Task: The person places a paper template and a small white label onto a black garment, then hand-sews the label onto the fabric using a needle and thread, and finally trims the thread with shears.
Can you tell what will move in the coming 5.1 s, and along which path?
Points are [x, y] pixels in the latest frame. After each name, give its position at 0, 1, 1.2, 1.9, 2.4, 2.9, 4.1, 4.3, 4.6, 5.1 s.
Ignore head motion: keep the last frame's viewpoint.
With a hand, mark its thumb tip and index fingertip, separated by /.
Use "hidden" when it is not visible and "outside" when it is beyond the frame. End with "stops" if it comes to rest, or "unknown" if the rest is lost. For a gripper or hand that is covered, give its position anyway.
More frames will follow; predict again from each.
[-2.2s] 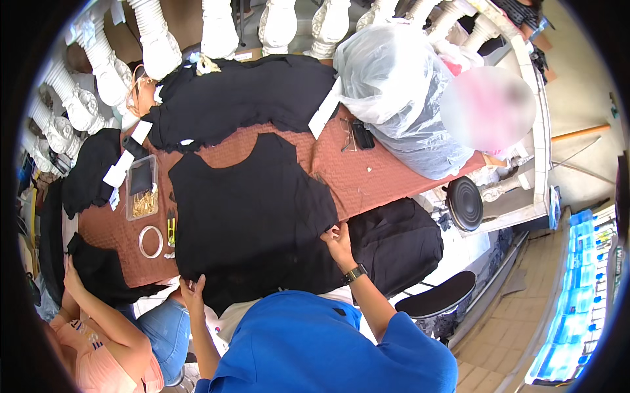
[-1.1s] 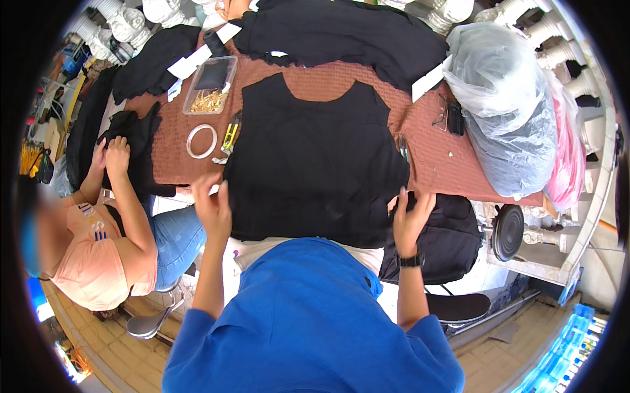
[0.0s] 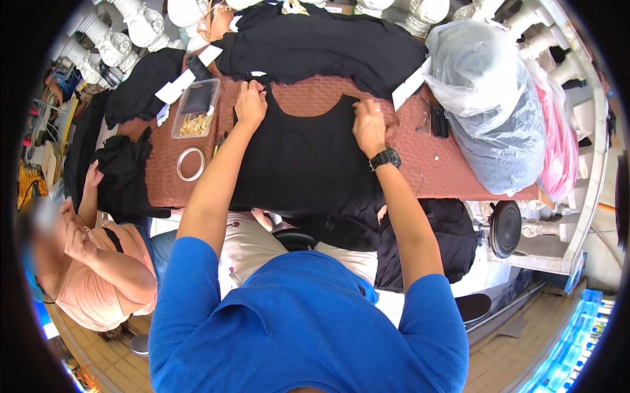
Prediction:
white notched paper template: [411, 85] [411, 85] [411, 85] [411, 85] [411, 85] [411, 85] [423, 76] [401, 101] [339, 158] [339, 158]
left hand: [263, 90]/[260, 88] [258, 81]/[252, 83] [262, 86]/[256, 86] [257, 102]/[256, 92] [354, 137]/[355, 116] [354, 139]/[357, 117] [363, 114]/[366, 101] [355, 89]/[355, 92] [358, 77]/[357, 92] [339, 172]/[340, 140]
right hand: [357, 112]/[357, 106] [375, 102]/[376, 94] [372, 98]/[370, 92] [348, 111]/[353, 92] [416, 144]/[420, 145] [410, 207]/[405, 214] [403, 98]/[414, 91] [400, 142]/[404, 125] [342, 204]/[334, 181] [355, 106]/[353, 93]

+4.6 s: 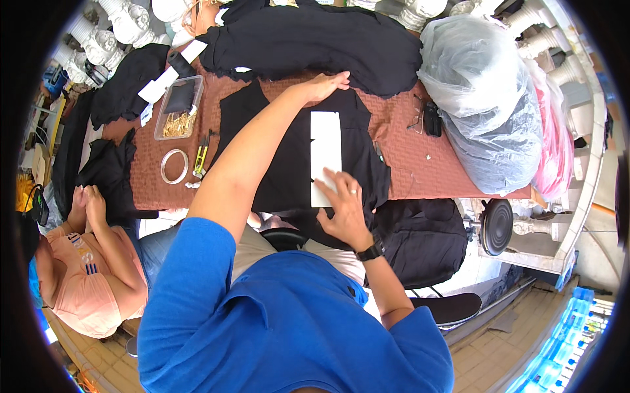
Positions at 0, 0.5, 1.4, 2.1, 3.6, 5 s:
white notched paper template: [326, 158] [326, 159] [332, 133] [331, 131] [328, 122] [326, 122]
left hand: [349, 72]/[347, 86] [326, 171]/[328, 138] [314, 173]/[323, 162] [315, 171]/[324, 159] [310, 161]/[320, 149] [309, 161]/[318, 150]
right hand: [329, 205]/[321, 182] [344, 101]/[343, 88] [342, 100]/[343, 87] [348, 98]/[346, 90] [338, 99]/[342, 85] [339, 99]/[343, 85]

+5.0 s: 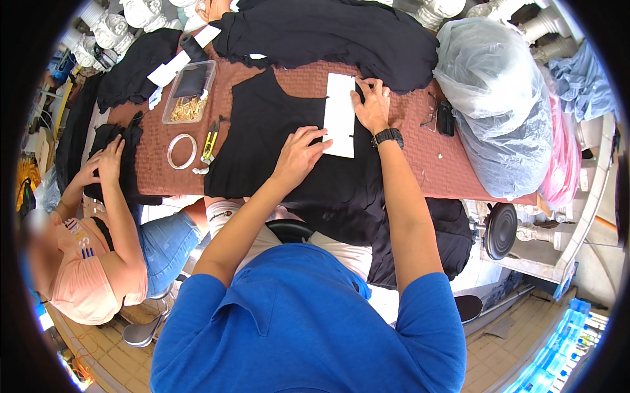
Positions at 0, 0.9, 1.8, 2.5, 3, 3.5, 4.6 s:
left hand: [321, 153]/[331, 142] [331, 159]/[329, 141] [258, 83]/[248, 75] [331, 160]/[330, 137] stops

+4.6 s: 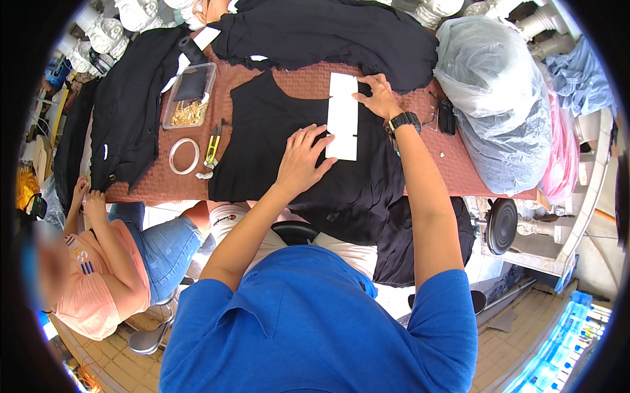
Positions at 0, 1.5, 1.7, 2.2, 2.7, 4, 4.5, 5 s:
small white label: hidden hidden hidden hidden hidden [351, 121] [355, 133] [355, 134]
right hand: [353, 96]/[359, 79] [353, 95]/[359, 79] [354, 96]/[359, 80] [353, 95]/[359, 79] [276, 82]/[274, 74] [354, 118]/[352, 115] [361, 132]/[359, 129] [359, 135]/[357, 130]

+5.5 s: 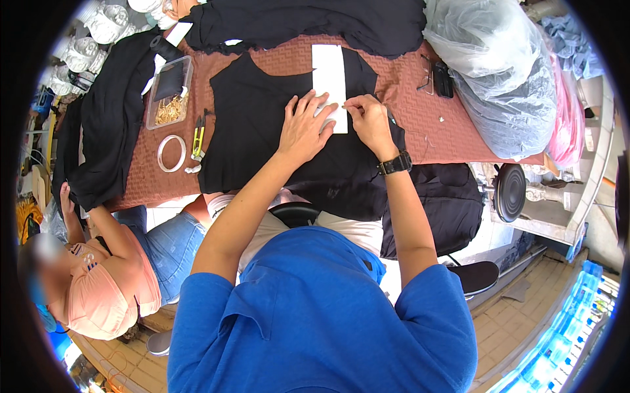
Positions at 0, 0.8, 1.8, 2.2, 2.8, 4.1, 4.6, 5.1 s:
small white label: [344, 106] [344, 107] [346, 107] [347, 107] [285, 87] [338, 76] [345, 105] [348, 105]
right hand: [352, 107]/[348, 104] [349, 105]/[356, 101] [349, 105]/[358, 102] [350, 104]/[357, 102] [289, 87]/[293, 77] [336, 79]/[338, 76] [349, 103]/[349, 101] [350, 102]/[349, 87]

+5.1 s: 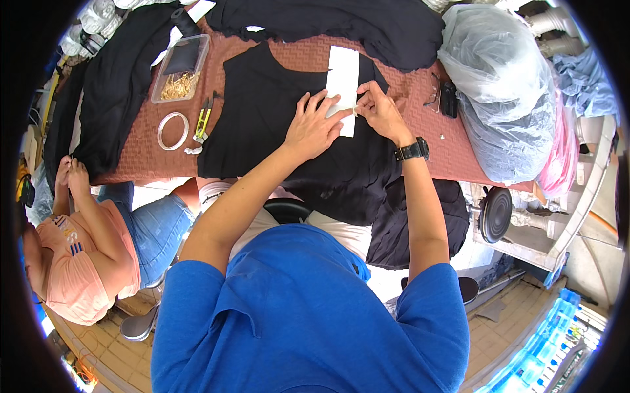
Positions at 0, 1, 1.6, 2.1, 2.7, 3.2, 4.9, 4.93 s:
white notched paper template: [342, 90] [342, 90] [342, 90] [342, 90] [341, 90] [365, 46] [410, 48] [410, 48]
right hand: [358, 107]/[360, 93] [358, 107]/[358, 91] [368, 119]/[369, 99] [364, 123]/[367, 100] [356, 131]/[357, 108] [353, 134]/[356, 113] [347, 147]/[353, 134] [346, 148]/[352, 134]

